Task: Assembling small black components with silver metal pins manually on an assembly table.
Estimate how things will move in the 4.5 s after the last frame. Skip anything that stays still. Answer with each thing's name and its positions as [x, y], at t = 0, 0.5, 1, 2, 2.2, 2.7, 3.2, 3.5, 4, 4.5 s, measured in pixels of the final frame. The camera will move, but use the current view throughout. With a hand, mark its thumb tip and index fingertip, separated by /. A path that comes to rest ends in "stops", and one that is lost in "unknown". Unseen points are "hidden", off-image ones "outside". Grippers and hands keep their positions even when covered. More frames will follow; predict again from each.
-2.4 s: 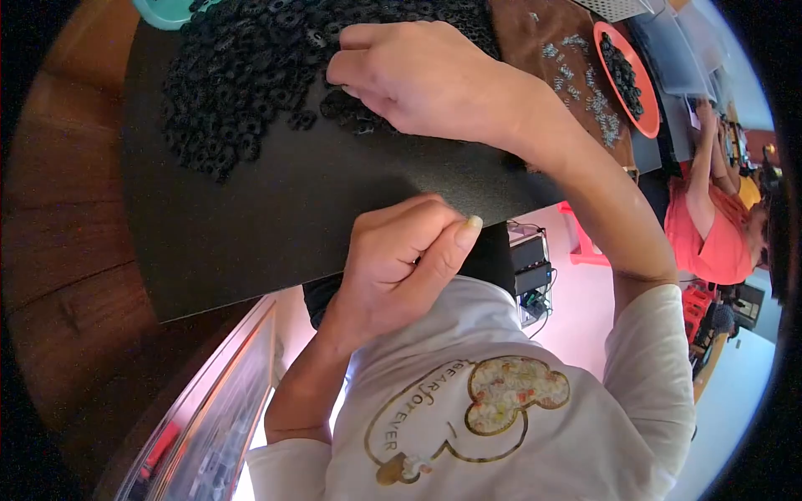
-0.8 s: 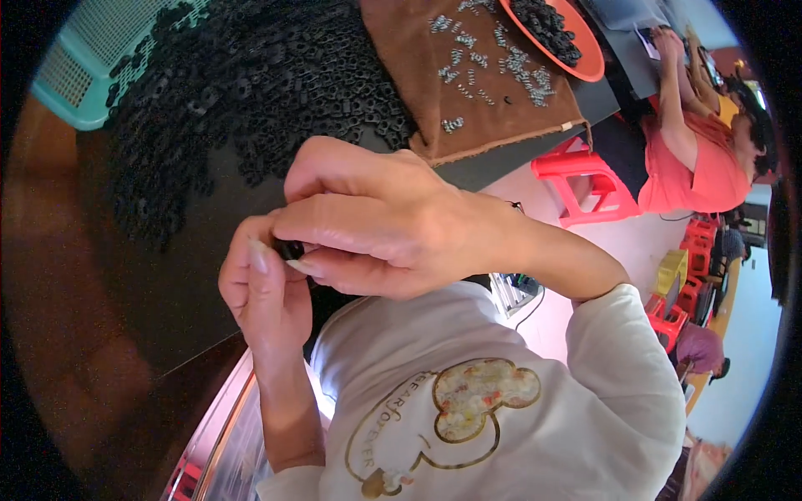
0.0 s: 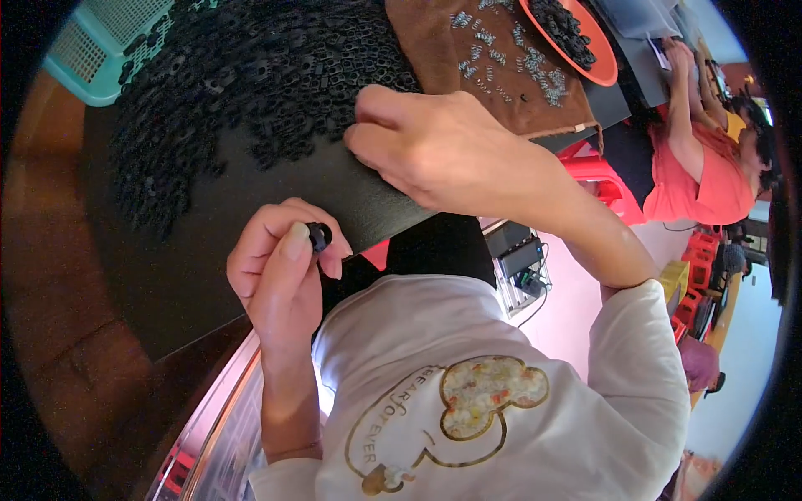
black round plastic cord-lock housing: [318, 235] [315, 233] [314, 230] [286, 215] [282, 215] [277, 215] [282, 220] [290, 215] [284, 194] [283, 182]
small silver metal spring: hidden hidden hidden [278, 198] [283, 213] [281, 213] [287, 218] [294, 214] [290, 191] hidden
small black plastic plunger insert: hidden [360, 153] [360, 153] hidden hidden hidden [358, 148] [350, 150] [333, 154] [290, 172]
left hand: [296, 234]/[320, 238] [290, 230]/[316, 233] [290, 231]/[318, 227] [254, 220]/[288, 204] [248, 217]/[282, 205] [251, 219]/[282, 207] [254, 219]/[287, 221] [259, 213]/[294, 211] [253, 200]/[286, 195] [250, 184]/[284, 180]
right hand: [392, 165]/[390, 150] [433, 147]/[429, 129] [517, 98]/[508, 85] [301, 207]/[297, 202] [324, 215]/[292, 195] [312, 203]/[296, 187] [390, 148]/[370, 135] [384, 152]/[372, 139] [351, 167]/[348, 157] [300, 171]/[298, 162]

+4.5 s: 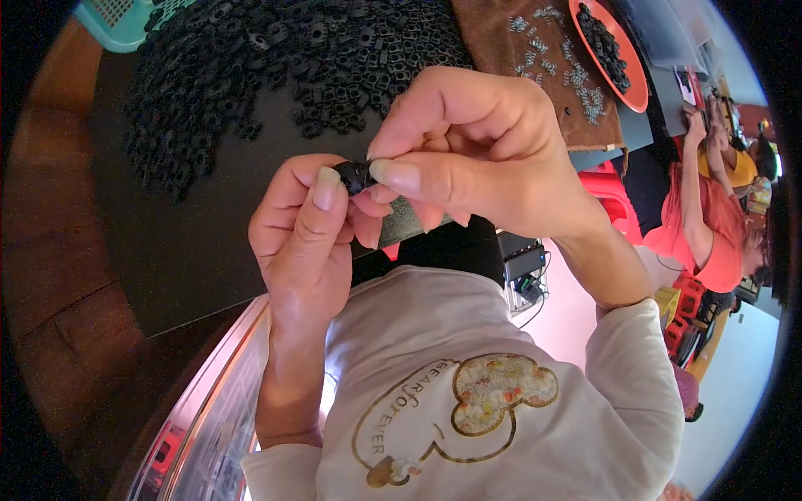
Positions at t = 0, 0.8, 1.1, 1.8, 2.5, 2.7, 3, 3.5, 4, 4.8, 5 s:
black round plastic cord-lock housing: [350, 178] [372, 200] [378, 194] [376, 182] [372, 187] [379, 190] [401, 206] stops
small black plastic plunger insert: [367, 172] [389, 191] [395, 187] [391, 177] [384, 178] [389, 180] [402, 186] [400, 190] hidden hidden hidden
left hand: [314, 175]/[349, 175] [340, 197]/[371, 186] [360, 193]/[381, 184] [361, 195]/[372, 168] [360, 193]/[375, 179] [365, 197]/[384, 187] [390, 209]/[407, 210] [383, 200]/[402, 208] [376, 202]/[400, 208] [384, 209]/[400, 210] [374, 212]/[396, 219]
right hand: [390, 176]/[384, 164] [410, 193]/[411, 184] [414, 196]/[421, 191] [409, 181]/[416, 180] [414, 186]/[429, 189] [414, 187]/[420, 186] [419, 226]/[422, 178] [410, 234]/[427, 183] [408, 233]/[432, 190] [423, 191]/[438, 191] [419, 224]/[444, 203]

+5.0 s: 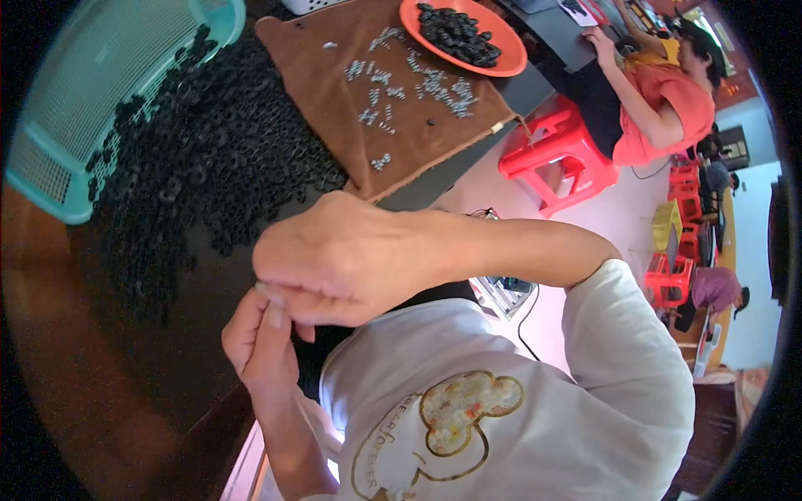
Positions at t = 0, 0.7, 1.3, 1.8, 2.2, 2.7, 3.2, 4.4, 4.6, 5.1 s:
black round plastic cord-lock housing: [283, 291] [297, 286] [295, 291] [303, 295] [302, 297] [289, 288] [295, 294] [297, 293] [298, 290] [298, 284]
left hand: [273, 301]/[294, 299] [288, 290]/[308, 278] [281, 297]/[305, 288] [288, 304]/[312, 295] [289, 305]/[311, 294] [274, 296]/[299, 288] [281, 296]/[307, 287] [284, 295]/[308, 294] [283, 292]/[307, 295] [281, 286]/[307, 285]
right hand: [286, 304]/[298, 283] [285, 260]/[310, 262] [293, 274]/[311, 274] [295, 282]/[320, 290] [294, 292]/[311, 292] [304, 308]/[295, 262] [286, 281]/[320, 280] [295, 292]/[320, 274] [315, 313]/[305, 264] [316, 298]/[296, 256]

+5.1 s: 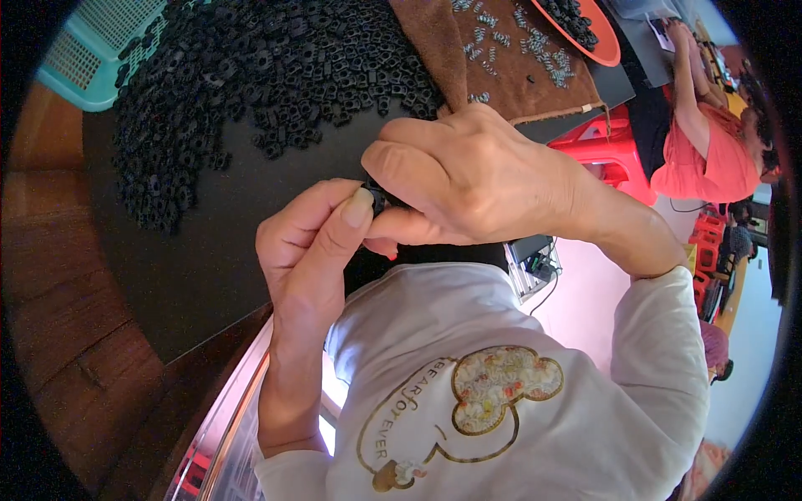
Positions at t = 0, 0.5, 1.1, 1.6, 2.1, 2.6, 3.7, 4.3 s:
black round plastic cord-lock housing: [375, 202] [373, 199] [367, 204] [354, 206] [349, 206] [357, 212] [377, 225] [379, 230]
small black plastic plunger insert: [376, 189] [372, 187] [365, 181] [355, 172] [360, 171] [356, 184] [381, 208] [379, 217]
left hand: [357, 199]/[384, 205] [354, 200]/[383, 200] [355, 205]/[381, 208] [335, 202]/[368, 207] [326, 206]/[362, 206] [331, 212]/[370, 210] [366, 231]/[375, 223] [366, 229]/[386, 233]
right hand: [387, 224]/[385, 167] [388, 224]/[388, 165] [391, 229]/[387, 170] [361, 184]/[382, 210] [377, 175]/[369, 192] [385, 185]/[364, 192] [400, 215]/[397, 213] [398, 226]/[396, 224]

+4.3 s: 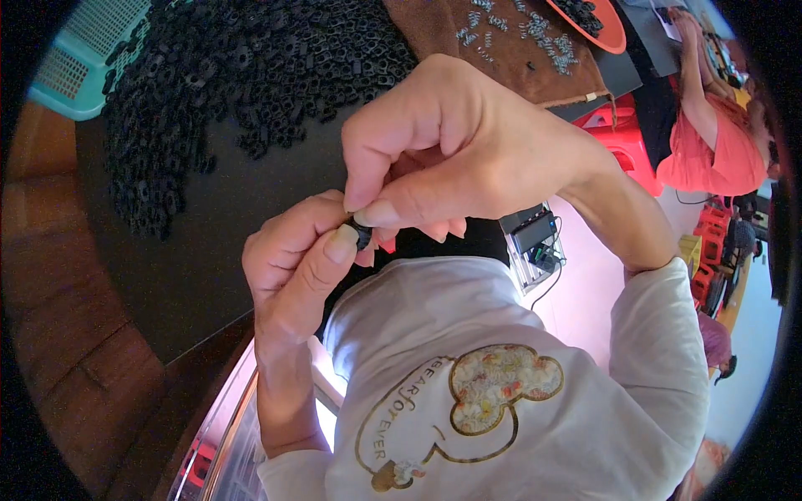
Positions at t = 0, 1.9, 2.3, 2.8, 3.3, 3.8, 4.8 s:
black round plastic cord-lock housing: [360, 234] [349, 207] [380, 176] hidden hidden hidden hidden
small black plastic plunger insert: [357, 222] [344, 194] [378, 161] hidden hidden hidden hidden
left hand: [344, 235]/[369, 236] [328, 213]/[354, 200] [300, 219]/[345, 211] [306, 213]/[350, 214] [328, 202]/[362, 216] [383, 212]/[375, 231] [395, 227]/[391, 228]
right hand: [377, 232]/[376, 229] [371, 229]/[371, 184] [403, 182]/[400, 121] [601, 3]/outside [448, 37]/[427, 15] [235, 123]/[224, 111] [191, 209]/[182, 197]

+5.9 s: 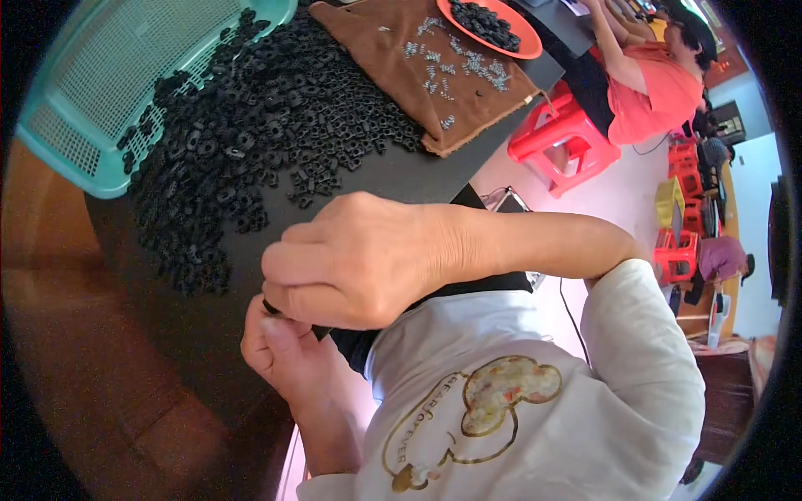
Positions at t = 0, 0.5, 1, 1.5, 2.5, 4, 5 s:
black round plastic cord-lock housing: [271, 306] [346, 285] [435, 265] [460, 256] [403, 203] [406, 210] [381, 180]
small silver metal spring: hidden hidden hidden hidden [462, 100] [410, 208] [383, 177]
left hand: [259, 323]/[294, 298] [326, 306]/[345, 280] [401, 268]/[428, 252] [441, 253]/[457, 253] [384, 208]/[408, 203] [387, 213]/[408, 208] [364, 186]/[388, 182]
right hand: [320, 309]/[298, 287] [387, 290]/[351, 249] [458, 266]/[447, 241] [500, 230]/[492, 206] [475, 108]/[466, 97] [407, 154]/[400, 145] [428, 159]/[418, 150]

